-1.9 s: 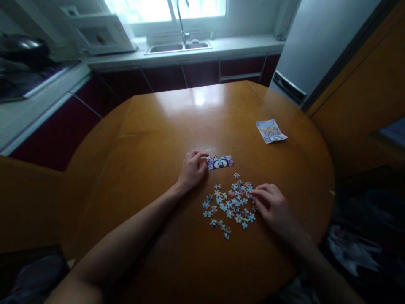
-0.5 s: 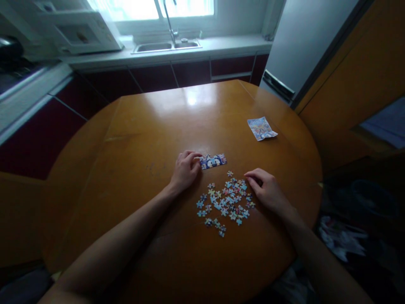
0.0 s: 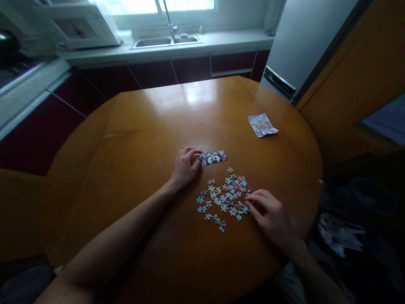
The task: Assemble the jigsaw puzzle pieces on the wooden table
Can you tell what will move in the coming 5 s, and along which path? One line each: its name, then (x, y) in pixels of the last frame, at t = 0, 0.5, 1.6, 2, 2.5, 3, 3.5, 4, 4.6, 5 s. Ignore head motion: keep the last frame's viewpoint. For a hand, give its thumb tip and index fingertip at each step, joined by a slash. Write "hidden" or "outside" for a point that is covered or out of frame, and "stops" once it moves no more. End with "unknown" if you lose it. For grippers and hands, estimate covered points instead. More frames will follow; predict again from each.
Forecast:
small jigsaw piece: hidden hidden hidden hidden hidden hidden hidden (241, 193) (238, 154) (211, 133)
right hand: (249, 204)/(246, 204) (244, 213)/(239, 214) (241, 162)/(238, 163) (245, 157)/(242, 157) (245, 162)/(242, 161) (245, 191)/(245, 193) (247, 191)/(245, 191) (246, 194)/(245, 195) (240, 157)/(240, 155) (212, 134)/(213, 134)

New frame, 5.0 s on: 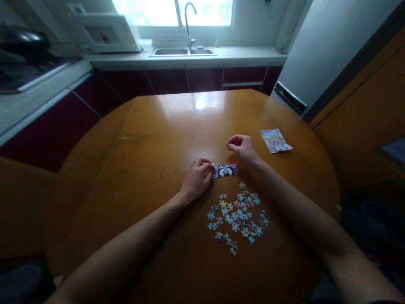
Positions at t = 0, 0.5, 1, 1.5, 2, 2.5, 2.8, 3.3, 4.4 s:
small jigsaw piece: (227, 146) (223, 155) (222, 164) (222, 164) (222, 165) (224, 164) (224, 164) (224, 164) hidden
small jigsaw piece: hidden hidden hidden hidden hidden hidden hidden (265, 214) (230, 179)
left hand: (210, 171)/(216, 172) (214, 177)/(221, 170) (217, 182)/(225, 172) (217, 182)/(225, 172) (216, 182)/(224, 172) (217, 182)/(225, 172) (216, 181)/(225, 170) (216, 178)/(223, 165) (228, 183)/(229, 181)
right hand: (227, 146)/(228, 146) (223, 154)/(221, 154) (223, 163)/(223, 164) (223, 163)/(221, 162) (223, 163)/(221, 161) (239, 147)/(238, 148) (264, 200)/(259, 201) (268, 214)/(267, 218) (231, 178)/(231, 181)

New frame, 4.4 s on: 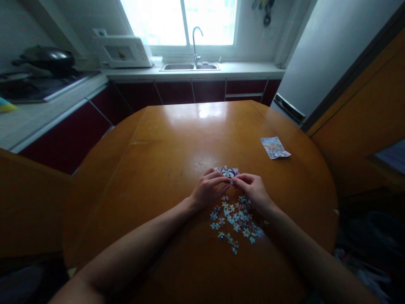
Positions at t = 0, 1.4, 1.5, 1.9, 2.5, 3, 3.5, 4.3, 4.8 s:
small jigsaw piece: (232, 181) (230, 167) (231, 168) (232, 167) (231, 166) (231, 167) hidden hidden hidden
left hand: (230, 185)/(231, 183) (225, 184)/(231, 175) (225, 184)/(231, 175) (225, 184)/(230, 175) (224, 184)/(228, 172) (221, 178)/(224, 170) (211, 175)/(215, 165) stops
right hand: (233, 180)/(232, 182) (232, 164)/(232, 166) (236, 162)/(233, 163) (239, 164)/(232, 167) (239, 165)/(231, 167) (245, 159)/(238, 162) (248, 158)/(241, 161) stops

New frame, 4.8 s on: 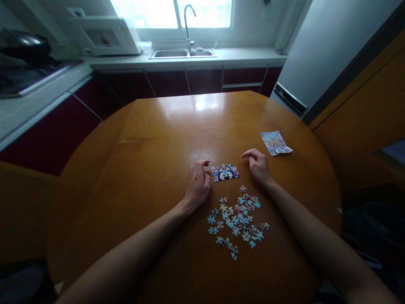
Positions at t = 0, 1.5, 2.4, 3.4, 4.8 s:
small jigsaw piece: hidden hidden hidden (246, 195) (233, 164)
right hand: (250, 157)/(242, 159) (243, 184)/(236, 183) (252, 192)/(248, 191) (249, 196)/(246, 199) (233, 163)/(232, 165)

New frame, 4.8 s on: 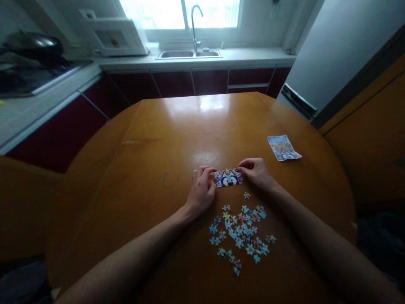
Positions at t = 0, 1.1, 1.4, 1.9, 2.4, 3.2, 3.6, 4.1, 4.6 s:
left hand: (211, 182)/(218, 173) (212, 182)/(218, 174) (209, 180)/(214, 171) (209, 176)/(210, 171) (220, 187)/(218, 174) (220, 186)/(218, 174) (220, 187)/(219, 174) (220, 186)/(219, 174) (215, 178)/(216, 173)
right hand: (238, 169)/(237, 170) (244, 169)/(239, 171) (246, 166)/(240, 170) (245, 168)/(238, 172) (247, 165)/(240, 168) stops

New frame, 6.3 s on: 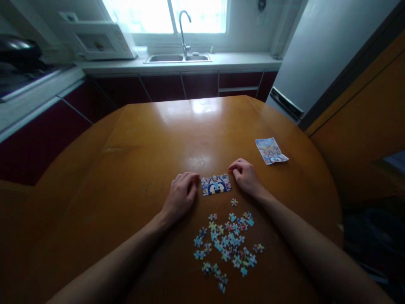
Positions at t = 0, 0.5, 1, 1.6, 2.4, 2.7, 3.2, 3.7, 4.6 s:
right hand: (235, 170)/(229, 172) (236, 170)/(230, 172) (236, 170)/(230, 171) (239, 168)/(232, 168) (261, 209)/(256, 209) (257, 218)/(253, 220) (247, 220)/(243, 223) (246, 219)/(243, 225) (253, 200)/(249, 200)

